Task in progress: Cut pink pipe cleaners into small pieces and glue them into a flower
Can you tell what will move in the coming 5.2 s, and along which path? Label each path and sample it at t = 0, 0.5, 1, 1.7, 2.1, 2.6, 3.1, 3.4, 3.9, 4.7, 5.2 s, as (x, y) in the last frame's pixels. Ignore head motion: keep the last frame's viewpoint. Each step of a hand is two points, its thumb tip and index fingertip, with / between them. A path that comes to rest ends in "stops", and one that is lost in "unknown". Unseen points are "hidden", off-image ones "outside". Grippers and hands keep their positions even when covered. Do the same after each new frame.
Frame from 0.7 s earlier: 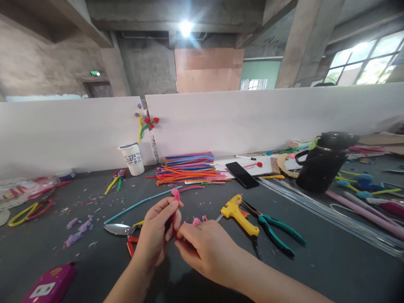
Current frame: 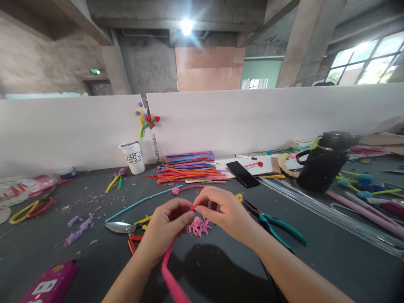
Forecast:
long pink pipe cleaner: (165, 265) (167, 270) (161, 268) (154, 268) (153, 265) (151, 267) (189, 269) (194, 271) (206, 266) (207, 254) (210, 260)
left hand: (194, 212)/(196, 214) (192, 210)/(195, 221) (196, 210)/(200, 217) (197, 215)/(199, 228) (195, 211)/(197, 220) (195, 212)/(196, 222) (191, 210)/(193, 211) (189, 212)/(191, 218) (191, 212)/(191, 217) (193, 213)/(195, 210) (196, 209)/(195, 217)
right hand: (198, 207)/(196, 211) (201, 204)/(196, 209) (200, 206)/(196, 212) (197, 211)/(199, 215) (198, 205)/(196, 210) (197, 207)/(197, 211) (194, 206)/(192, 208) (196, 210)/(187, 200) (196, 216)/(185, 205) (194, 209)/(186, 205) (197, 203)/(195, 208)

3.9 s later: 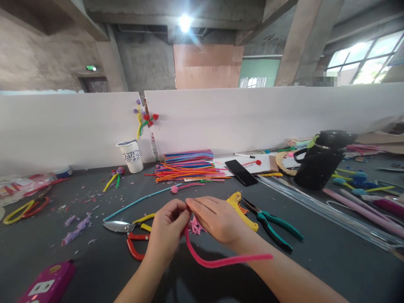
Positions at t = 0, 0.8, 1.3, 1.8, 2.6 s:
long pink pipe cleaner: (205, 263) (206, 252) (210, 258) (195, 247) (170, 239)
left hand: (190, 210)/(191, 216) (192, 211)/(194, 209) (195, 208)/(194, 216) (180, 198)/(181, 199) (151, 194)/(152, 192)
right hand: (195, 215)/(185, 203) (193, 208)/(185, 203) (196, 201)/(194, 207) (184, 231)/(191, 239) (177, 257)/(164, 252)

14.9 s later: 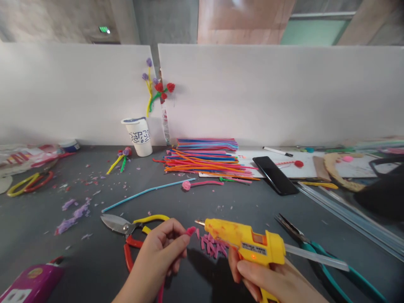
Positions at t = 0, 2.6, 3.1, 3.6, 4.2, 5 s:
long pink pipe cleaner: (162, 288) (164, 290) (164, 292) (166, 287) (171, 283) (162, 277)
yellow hot glue gun: (249, 242) hidden hidden (257, 222) (254, 237) (263, 245)
left hand: (191, 233)/(185, 241) (191, 235)/(185, 247) (190, 235)/(184, 247) (192, 235)/(187, 246) (195, 236)/(190, 246) (185, 225)/(184, 234)

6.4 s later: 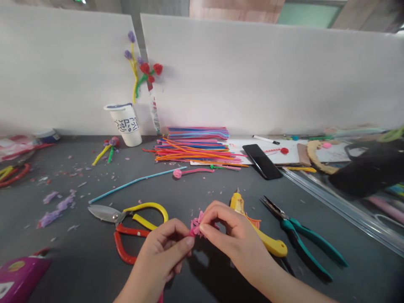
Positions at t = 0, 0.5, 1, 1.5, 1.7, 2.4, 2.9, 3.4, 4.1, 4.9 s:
long pink pipe cleaner: (162, 295) (175, 250) (174, 247) (169, 249) (170, 249) (172, 250) (169, 279) (172, 281) (169, 290) (161, 268)
yellow hot glue gun: (247, 222) (247, 222) (247, 222) (247, 222) (247, 222) (247, 222) (247, 222) (247, 222) (247, 222) (239, 218)
small pink pipe cleaner piece: (198, 228) (198, 232) (196, 234) (196, 237) (196, 237) (196, 236) (196, 233) (196, 237) (196, 237) (182, 212)
left hand: (197, 235)/(190, 245) (199, 239)/(195, 244) (197, 235)/(201, 235) (194, 238)/(199, 239) (193, 239)/(199, 242) (194, 237)/(201, 236) (195, 234)/(198, 235) (195, 238)/(196, 241) (198, 241)/(203, 241) (179, 215)/(179, 226)
right hand: (204, 225)/(206, 234) (205, 227)/(205, 236) (204, 232)/(206, 245) (205, 233)/(206, 242) (204, 234)/(207, 244) (206, 231)/(206, 241) (207, 229)/(207, 240) (204, 234)/(200, 237) (205, 237)/(207, 246) (251, 218)/(251, 220)

